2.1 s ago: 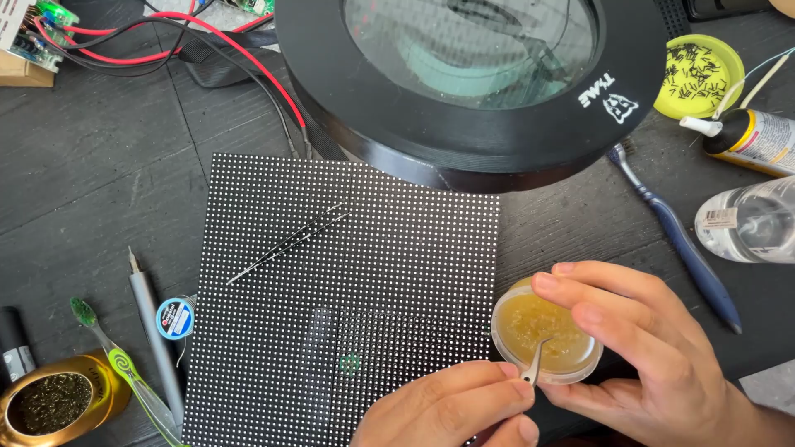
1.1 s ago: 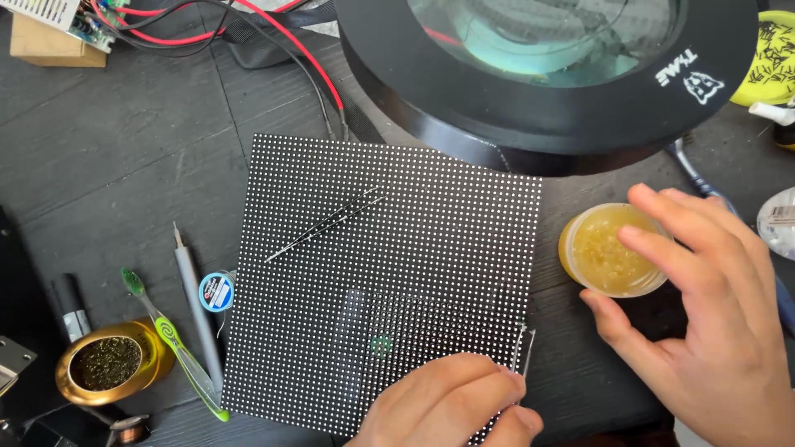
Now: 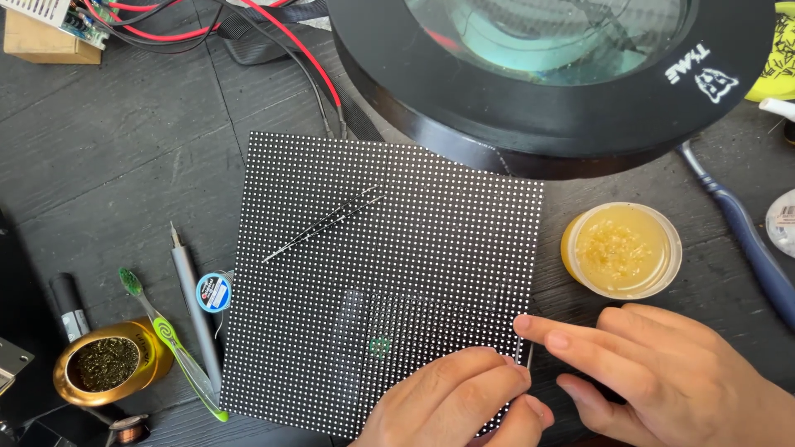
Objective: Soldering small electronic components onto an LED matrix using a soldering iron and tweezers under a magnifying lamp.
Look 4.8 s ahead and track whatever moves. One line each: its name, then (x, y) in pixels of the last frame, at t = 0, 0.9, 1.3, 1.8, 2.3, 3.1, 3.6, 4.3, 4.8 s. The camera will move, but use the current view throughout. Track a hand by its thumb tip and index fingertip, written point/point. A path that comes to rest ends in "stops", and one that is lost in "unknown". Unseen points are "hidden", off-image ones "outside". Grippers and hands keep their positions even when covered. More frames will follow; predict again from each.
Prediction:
silver curved-tip tweezers: (525, 361) (524, 362) (508, 344) (528, 340) (570, 350) (606, 357) (598, 360) (530, 364) (547, 370)
left hand: (532, 382)/(523, 378) (533, 380)/(523, 383) (499, 378)/(516, 391) (519, 393)/(526, 367) (534, 417)/(557, 400) outside/(579, 405) (543, 445)/(575, 417) (499, 416)/(501, 427) (536, 404)/(546, 395)
right hand: (562, 376)/(559, 341) (581, 367)/(596, 319) (684, 331)/(712, 338) (676, 298)/(734, 267) (708, 320)/(766, 282) (695, 359)/(751, 292) (700, 362)/(761, 297) (596, 399)/(599, 371) (595, 379)/(601, 360)

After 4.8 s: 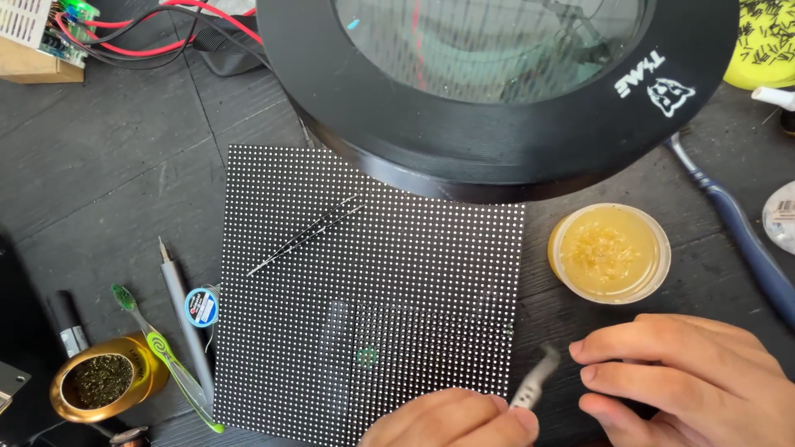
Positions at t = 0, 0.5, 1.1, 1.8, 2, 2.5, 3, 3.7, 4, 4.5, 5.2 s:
silver curved-tip tweezers: (530, 387) (522, 387) (510, 385) (509, 382) (519, 396) (513, 410) (517, 377) (525, 368) stops
left hand: (519, 423)/(529, 414) (511, 421)/(524, 429) (518, 422)/(519, 417) (536, 411)/(528, 389) (536, 420)/(537, 413) (527, 429)/(534, 426) (532, 411)/(529, 395) (541, 402)/(531, 385) (540, 402)/(532, 386) (540, 405)/(534, 390) (546, 414)/(535, 393)
right hand: (583, 394)/(589, 374) (575, 397)/(578, 378) (549, 400)/(542, 361) (541, 396)/(533, 359) (537, 425)/(551, 369) (540, 439)/(559, 374) (560, 441)/(571, 384) (565, 436)/(576, 383) (564, 436)/(573, 379) (559, 435)/(573, 379) (556, 429)/(574, 380)

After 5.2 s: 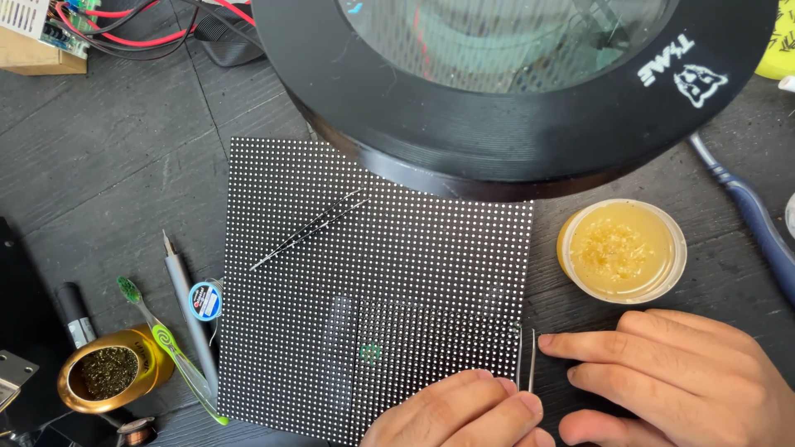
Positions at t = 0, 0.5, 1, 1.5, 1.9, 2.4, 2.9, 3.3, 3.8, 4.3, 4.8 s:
left hand: (546, 418)/(535, 395) (546, 419)/(534, 397) (550, 419)/(538, 400) (548, 414)/(537, 395) (556, 423)/(539, 404) (544, 422)/(538, 411) (539, 427)/(538, 413) (551, 430)/(539, 410) (549, 430)/(538, 410) (542, 423)/(530, 404) (541, 418)/(531, 401)

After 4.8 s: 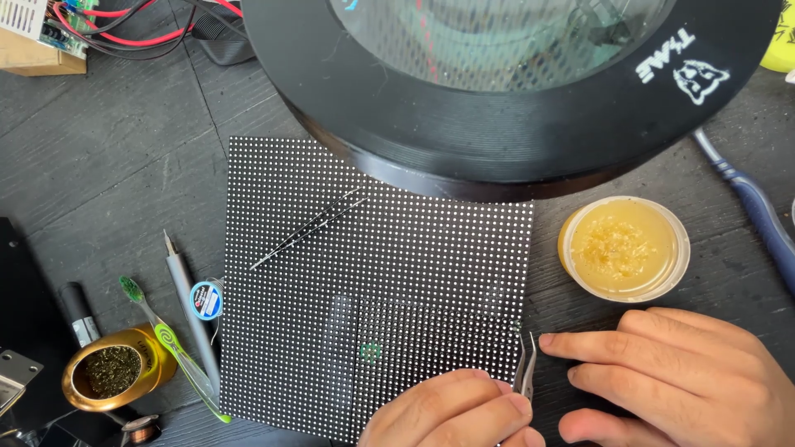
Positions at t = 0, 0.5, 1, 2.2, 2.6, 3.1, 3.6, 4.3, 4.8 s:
round plastic tub of yellow flux: (624, 248) (624, 248) (624, 248) (624, 248) (624, 248) (624, 248) (629, 272) (616, 330) (614, 332)
silver curved-tip tweezers: (524, 376) (526, 377) (525, 374) (524, 371) (524, 374) (524, 377) (548, 384) (572, 400) (573, 401)
left hand: (538, 419)/(528, 402) (539, 422)/(529, 400) (543, 419)/(531, 399) (542, 410)/(534, 394) (544, 414)/(531, 398) (541, 422)/(529, 404) outside/(532, 424) (532, 440)/(560, 420) outside/(560, 426)
right hand: (559, 429)/(577, 380) (558, 430)/(573, 379) (561, 430)/(574, 377) (561, 430)/(570, 377) (561, 431)/(573, 376) (588, 430)/(597, 383) (587, 321)/(658, 216) (587, 371)/(698, 335) (588, 375)/(689, 330)

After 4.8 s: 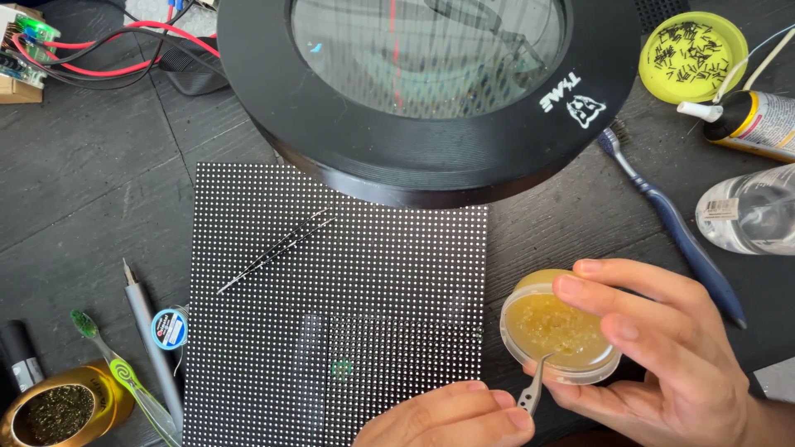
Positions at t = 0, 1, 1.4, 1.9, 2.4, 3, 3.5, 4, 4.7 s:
round plastic tub of yellow flux: (560, 328) (558, 327) (562, 327) (560, 329) (577, 294) (564, 273) stops
silver curved-tip tweezers: (530, 392) (530, 393) (528, 396) (531, 394) (489, 414) (491, 385) (484, 379) (480, 380) (487, 394)
left hand: (492, 441)/(521, 416) (488, 446)/(518, 416) (487, 445)/(517, 418) (492, 442)/(523, 416) outside/(501, 439) (505, 416)/(512, 406) (506, 422)/(503, 398) (511, 436)/(500, 394) (493, 410)/(503, 411)
right hand: (544, 371)/(615, 319) (541, 372)/(605, 317) (543, 372)/(609, 317) (540, 372)/(606, 319) (541, 334)/(607, 259) (578, 397)/(605, 365) (528, 397)/(527, 374) (519, 404)/(511, 372) (519, 397)/(522, 370)

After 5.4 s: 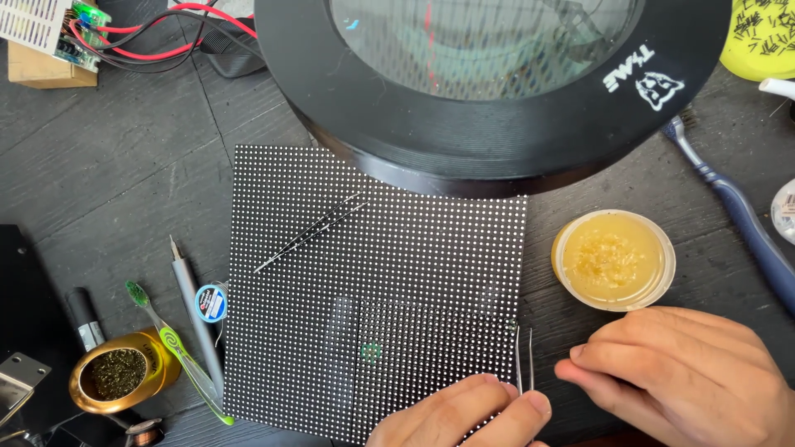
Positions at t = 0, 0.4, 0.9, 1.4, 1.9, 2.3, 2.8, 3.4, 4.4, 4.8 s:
right hand: (555, 369)/(577, 353) (557, 381)/(573, 355) (555, 383)/(573, 357) (554, 382)/(573, 358) (555, 388)/(571, 359) stops

